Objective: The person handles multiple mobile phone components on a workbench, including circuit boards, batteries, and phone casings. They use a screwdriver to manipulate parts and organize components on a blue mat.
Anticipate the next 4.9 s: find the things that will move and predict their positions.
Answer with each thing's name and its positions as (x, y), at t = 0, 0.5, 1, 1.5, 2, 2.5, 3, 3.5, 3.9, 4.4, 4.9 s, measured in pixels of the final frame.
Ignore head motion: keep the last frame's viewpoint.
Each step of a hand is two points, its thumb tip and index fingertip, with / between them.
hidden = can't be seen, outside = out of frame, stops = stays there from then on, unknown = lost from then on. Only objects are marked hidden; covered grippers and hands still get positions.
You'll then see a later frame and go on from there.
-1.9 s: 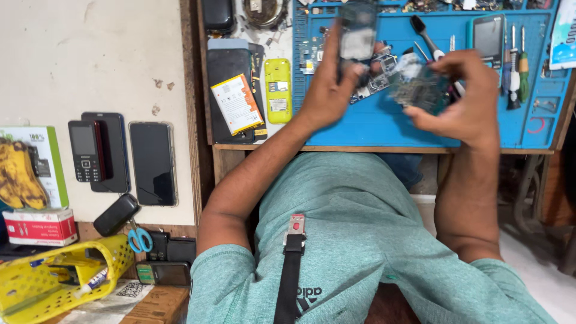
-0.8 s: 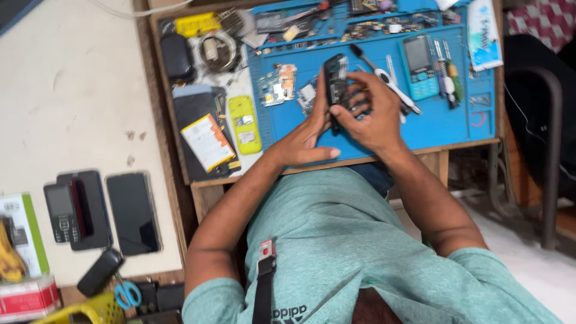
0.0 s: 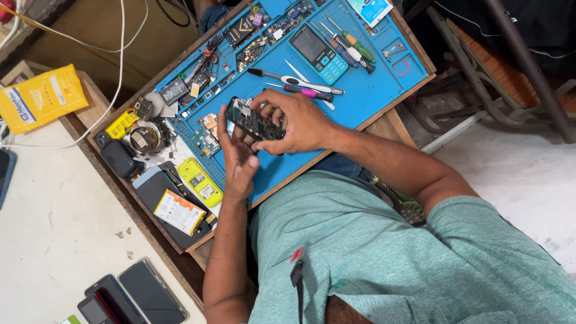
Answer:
black phone housing: (252, 121) (249, 130) (252, 132) (249, 136) (248, 133) (241, 135) (237, 137) (246, 130) (258, 123) (254, 135) (257, 131)
large green circuit board: (256, 121) (254, 128) (260, 130) (252, 135) (241, 137) (174, 171) (132, 237) (150, 226) (177, 196) stops
orange and white battery: (180, 212) (180, 212) (180, 212) (180, 212) (180, 212) (180, 212) (180, 212) (180, 212) (180, 212) (170, 217) (145, 228)
left hand: (257, 157)/(223, 108) (243, 138)/(214, 110) (252, 140)/(222, 109) (250, 144)/(221, 111) (250, 142)/(221, 110) (247, 137)/(219, 110) (242, 143)/(200, 123) (256, 144)/(210, 117) (219, 171)/(171, 162) (189, 219)/(147, 214) (144, 241)/(131, 230)
right hand: (265, 149)/(254, 108) (263, 154)/(252, 113) (260, 158)/(252, 118) (260, 168)/(246, 122) (262, 163)/(247, 119) (264, 159)/(247, 115) (261, 153)/(253, 115) (273, 141)/(266, 106) (278, 139)/(271, 108) (271, 150)/(268, 119) (273, 146)/(271, 117)

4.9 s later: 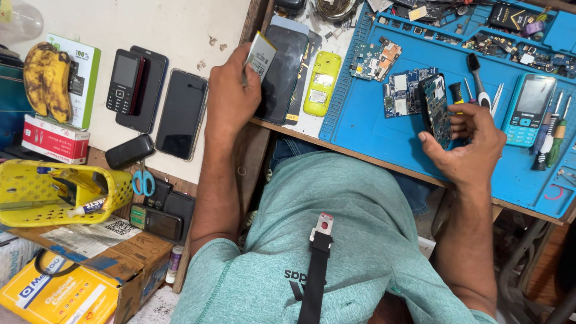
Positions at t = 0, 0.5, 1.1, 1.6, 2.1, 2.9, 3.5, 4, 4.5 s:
black phone housing: (428, 106) (427, 104) (423, 100) (418, 98) hidden hidden hidden hidden hidden
large green circuit board: (437, 111) (434, 108) (429, 107) stops
orange and white battery: (260, 56) (288, 64) (293, 66) hidden hidden hidden hidden hidden hidden
turquoise smartphone: (282, 74) (282, 74) (282, 74) (265, 46) (343, 87) (395, 104) (391, 105) (396, 103) (390, 107)
stack of black screen protector packs: (303, 65) (303, 65) (303, 65) (303, 65) (303, 65) (303, 65) (271, 63) (269, 63) (218, 83)
left hand: (250, 64)/(253, 42) (289, 85)/(284, 47) (292, 101)/(278, 54) (260, 81)/(252, 50) (333, 99)/(338, 69) (308, 92)/(290, 47) (274, 56)/(263, 31) (260, 67)/(242, 40) (218, 58)/(232, 67)
right hand: (421, 132)/(453, 113) (420, 132)/(453, 111) (410, 136)/(445, 109) (409, 130)/(446, 108) (366, 121)/(366, 84) (394, 110)/(399, 82) (391, 111)/(398, 82) (391, 111)/(399, 81) (387, 116)/(395, 86)

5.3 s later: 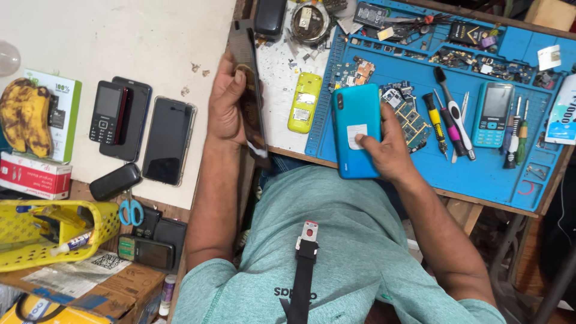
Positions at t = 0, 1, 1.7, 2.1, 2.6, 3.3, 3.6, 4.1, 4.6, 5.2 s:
large green circuit board: (408, 119) (400, 105) (374, 136) stops
turquoise smartphone: (358, 131) (355, 126) (340, 122) stops
stack of black screen protector packs: (249, 90) (229, 88) (204, 90) (194, 87) (184, 80) (212, 59) (354, 75) (276, 131) (292, 93) (291, 80)
lime-yellow phone back: (305, 103) (305, 103) (305, 103) (305, 103) (291, 103) (408, 69) (399, 74) stops
small green circuit board: (343, 76) (343, 76) (322, 80) (372, 60) (381, 71) stops
left hand: (239, 74)/(241, 43) (225, 83)/(215, 37) (201, 76)/(181, 55) (185, 66)/(168, 58) (175, 65)/(163, 61) (223, 71)/(209, 54) (348, 86)/(341, 58) unknown
right hand: (359, 135)/(364, 101) (362, 133)/(380, 91) (319, 96)/(313, 62) (375, 55)/(385, 48) (296, 135)/(293, 82) (384, 104)/(408, 52) (346, 97)/(350, 72) (273, 140)/(267, 128) (292, 93)/(276, 70) (290, 81)/(279, 56)

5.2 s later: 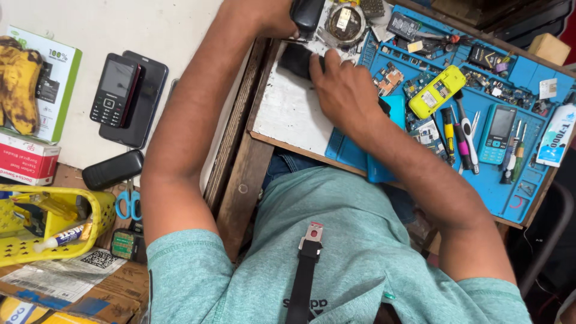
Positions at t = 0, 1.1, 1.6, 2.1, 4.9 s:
stack of black screen protector packs: (331, 79) (323, 62) (340, 83) (335, 70) (385, 91)
black rounded case: (307, 14) (286, 10) (278, 17) (281, 23) (242, 33)
round metal tin: (345, 24) (345, 24) (345, 24) (345, 24) (361, 33)
left hand: (303, 30)/(290, 14) (279, 45)/outside (273, 46)/(245, 25) (277, 38)/(247, 39) (360, 42)/(342, 41)
right hand: (325, 81)/(317, 54) (319, 73)/(323, 66) (321, 78)/(322, 68) (315, 71)/(314, 60) (392, 110)/(394, 72)

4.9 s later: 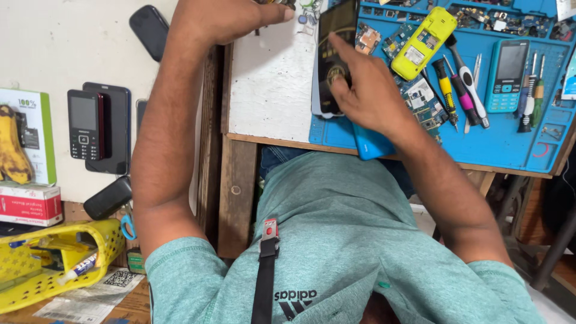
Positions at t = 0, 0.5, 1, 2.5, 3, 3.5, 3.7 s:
stack of black screen protector packs: (336, 56) (271, 92) stops
round metal tin: (275, 4) (262, 8) (258, 19) (253, 24) (248, 26) stops
left hand: (285, 10)/(269, 12) (278, 33)/(256, 0) (278, 40)/(258, 22) (275, 50)/(253, 15) (273, 48)/(254, 23) (272, 49)/(252, 21) (274, 51)/(256, 16)

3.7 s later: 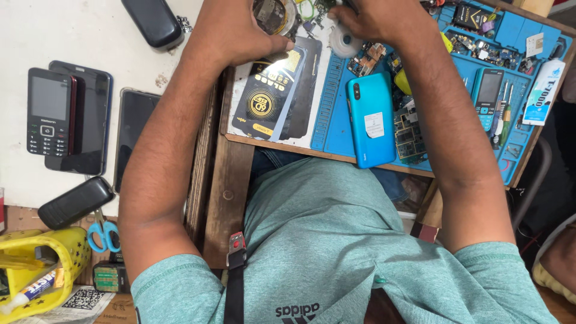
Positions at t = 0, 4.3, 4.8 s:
left hand: (288, 45)/(271, 4) (299, 48)/outside unknown

